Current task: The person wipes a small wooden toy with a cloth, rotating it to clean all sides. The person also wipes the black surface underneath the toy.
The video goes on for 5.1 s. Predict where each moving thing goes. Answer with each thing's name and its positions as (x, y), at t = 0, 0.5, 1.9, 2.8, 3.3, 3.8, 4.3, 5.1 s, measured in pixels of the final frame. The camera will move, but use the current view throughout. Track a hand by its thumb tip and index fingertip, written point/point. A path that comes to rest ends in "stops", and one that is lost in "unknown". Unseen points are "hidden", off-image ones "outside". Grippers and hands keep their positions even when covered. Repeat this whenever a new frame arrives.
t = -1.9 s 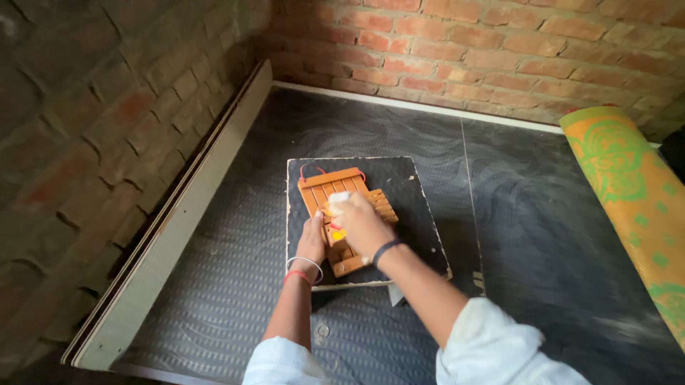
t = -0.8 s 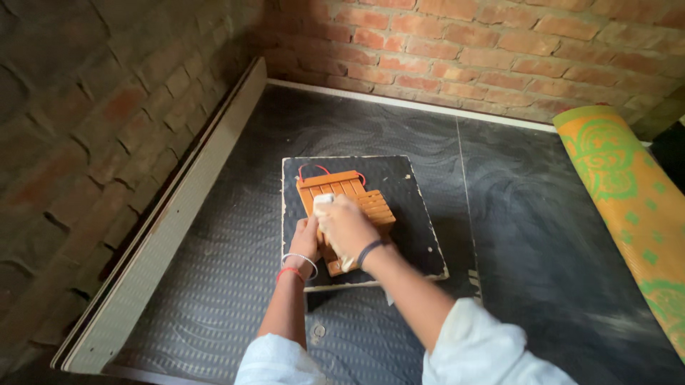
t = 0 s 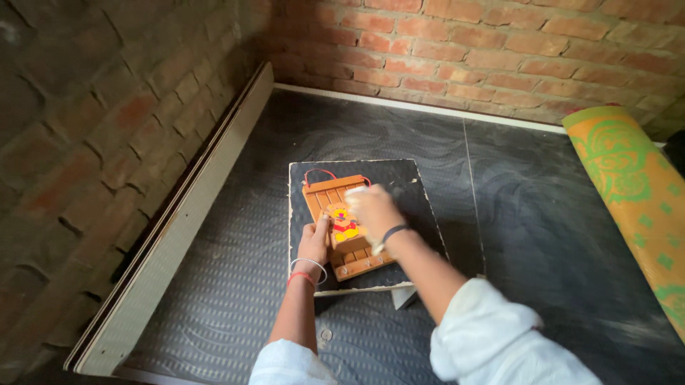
cream wiping cloth: (359, 204) (386, 216) (354, 260) (382, 255) (379, 253) (353, 254) (363, 259) (407, 244)
left hand: (325, 216)/(326, 225) (325, 216)/(328, 225) (337, 214)/(335, 207) (337, 217)/(323, 213) stops
right hand: (353, 203)/(347, 198) (385, 213)/(380, 204) (351, 274)/(355, 252) (390, 238)/(377, 228) (373, 249)/(373, 252) (355, 255)/(354, 254) (367, 256)/(355, 257) (416, 227)/(403, 222)

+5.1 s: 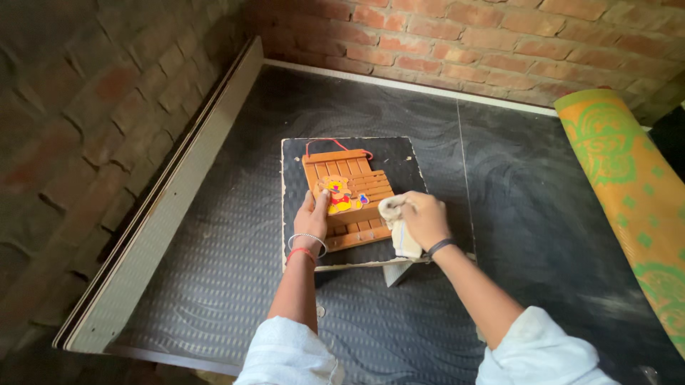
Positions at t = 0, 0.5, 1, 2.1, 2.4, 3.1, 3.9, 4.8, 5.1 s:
orange wooden slatted toy holder with cartoon bear: (346, 199) (347, 197) (351, 198) (347, 200) (348, 202) (349, 199) (353, 202) (359, 184) (364, 168)
cream wiping cloth: (399, 222) (389, 230) (394, 228) (366, 186) (365, 187) (377, 182) (335, 194) (409, 185) (404, 182)
left hand: (326, 193)/(318, 190) (327, 190)/(310, 190) (330, 190)/(319, 188) (326, 192)/(314, 190) (327, 192)/(312, 192) (327, 193)/(315, 190) (320, 195)/(322, 194) (321, 197)/(338, 195) (332, 192)/(333, 174)
right hand: (408, 206)/(396, 201) (390, 218)/(386, 218) (399, 220)/(385, 219) (366, 190)/(361, 177) (361, 178)/(360, 177) (375, 172)/(375, 173) (332, 195)/(318, 186) (406, 162)/(398, 164) (401, 154)/(395, 143)

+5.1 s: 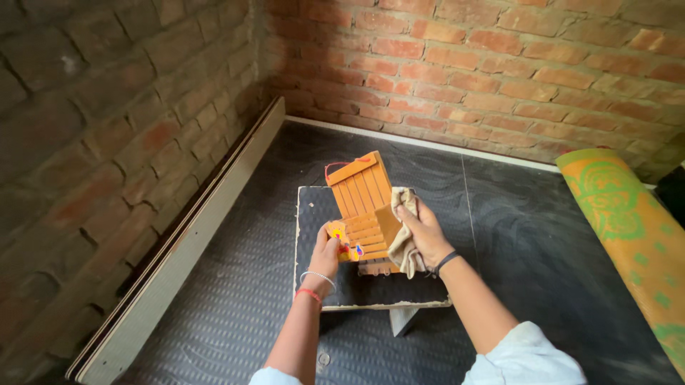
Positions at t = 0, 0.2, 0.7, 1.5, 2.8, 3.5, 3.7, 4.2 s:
orange wooden slatted toy holder with cartoon bear: (367, 219) (365, 220) (342, 226) (354, 223) (359, 229) (359, 229) (359, 228) (365, 235)
cream wiping cloth: (404, 234) (392, 237) (357, 246) (380, 252) (365, 228) (364, 225) (367, 229) (412, 242)
left hand: (337, 241)/(339, 224) (332, 229)/(318, 216) (311, 212)/(335, 233) (321, 205)/(340, 222) (330, 199)/(346, 214) (332, 198)/(345, 215) (331, 197)/(342, 217) (380, 213)/(375, 223)
right hand: (400, 208)/(395, 198) (391, 209)/(389, 199) (356, 262)/(341, 250) (388, 252)/(369, 246) (358, 213)/(352, 206) (354, 208)/(350, 201) (359, 216)/(355, 208) (411, 228)/(412, 218)

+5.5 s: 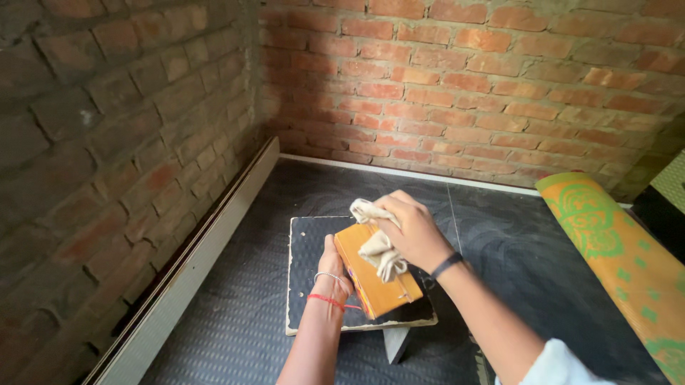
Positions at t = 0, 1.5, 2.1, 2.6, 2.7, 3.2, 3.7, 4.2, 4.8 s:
orange wooden slatted toy holder with cartoon bear: (377, 269) (364, 249) (358, 256) (357, 257) (357, 259) (361, 248) (354, 250) (371, 252) (374, 232)
cream wiping cloth: (378, 242) (406, 230) (404, 232) (416, 242) (410, 253) (420, 263) (431, 275) (424, 276) (425, 260)
left hand: (330, 232)/(357, 231) (338, 218)/(352, 229) (349, 213)/(361, 233) (352, 213)/(362, 232) (352, 218)/(361, 239) (389, 217)/(382, 227) (368, 207)/(367, 221) (407, 228)/(398, 238) (351, 212)/(332, 203)
right hand: (376, 220)/(373, 211) (414, 229)/(397, 218) (408, 235)/(398, 223) (408, 274)/(406, 273) (411, 282)/(408, 284) (421, 236)/(413, 229) (423, 247)/(418, 236) (397, 247)/(391, 237) (398, 235)/(403, 236)

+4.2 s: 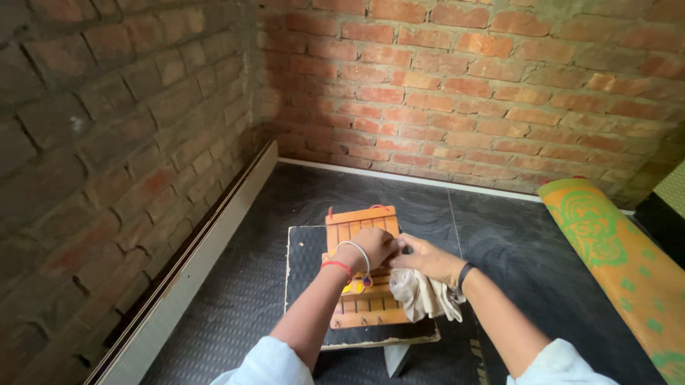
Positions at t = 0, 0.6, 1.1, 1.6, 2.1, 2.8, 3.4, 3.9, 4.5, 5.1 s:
orange wooden slatted toy holder with cartoon bear: (366, 267) (369, 246) (370, 235) (363, 231) (370, 229) (358, 226) (351, 233) (356, 232) (311, 226) (310, 243)
cream wiping cloth: (422, 294) (423, 277) (429, 250) (377, 288) (386, 286) (397, 267) (398, 252) (406, 243) (399, 242) (386, 220)
left hand: (403, 242)/(394, 252) (344, 226)/(324, 215) (352, 245)/(350, 236) (353, 257)/(350, 250) (358, 255)/(356, 248) (346, 234)/(344, 236) (326, 233)/(349, 222) (328, 234)/(353, 219) (313, 233)/(302, 237) (302, 255)/(291, 245)
right hand: (393, 263)/(387, 251) (394, 250)/(400, 250) (417, 212)/(412, 213) (378, 298)/(370, 294) (383, 296)/(378, 293) (405, 263)/(394, 242) (413, 260)/(404, 239) (407, 258)/(410, 230) (419, 242)/(410, 225) (405, 218)/(403, 211)

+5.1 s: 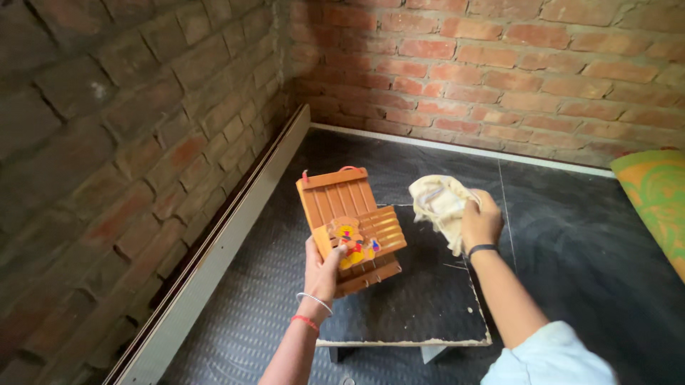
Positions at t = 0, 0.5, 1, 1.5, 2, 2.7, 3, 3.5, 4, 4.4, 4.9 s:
orange wooden slatted toy holder with cartoon bear: (350, 232) (317, 226) (331, 227) (341, 270) (328, 259) (337, 267) (345, 266) (351, 277) (368, 278) (370, 279) (380, 276)
cream wiping cloth: (441, 206) (397, 222) (362, 314) (441, 261) (392, 320) (383, 261) (365, 280) (388, 285) (422, 264) (369, 281) (429, 273)
left hand: (340, 247)/(328, 233) (301, 240)/(297, 231) (312, 241)/(310, 232) (317, 282)/(325, 274) (293, 276)/(310, 264) (322, 289)/(320, 268) (317, 298)/(322, 273) (317, 291)/(344, 275) (323, 278)/(345, 267) (344, 281)/(360, 283) (329, 261)/(350, 255)
right hand: (466, 205)/(463, 196) (389, 257)/(384, 244) (392, 342)/(369, 334) (470, 270)/(462, 251) (375, 324)/(368, 321) (390, 278)/(390, 250) (332, 312)/(325, 281) (362, 311)/(355, 277) (396, 269)/(395, 242) (344, 311)/(334, 283) (430, 257)/(424, 240)

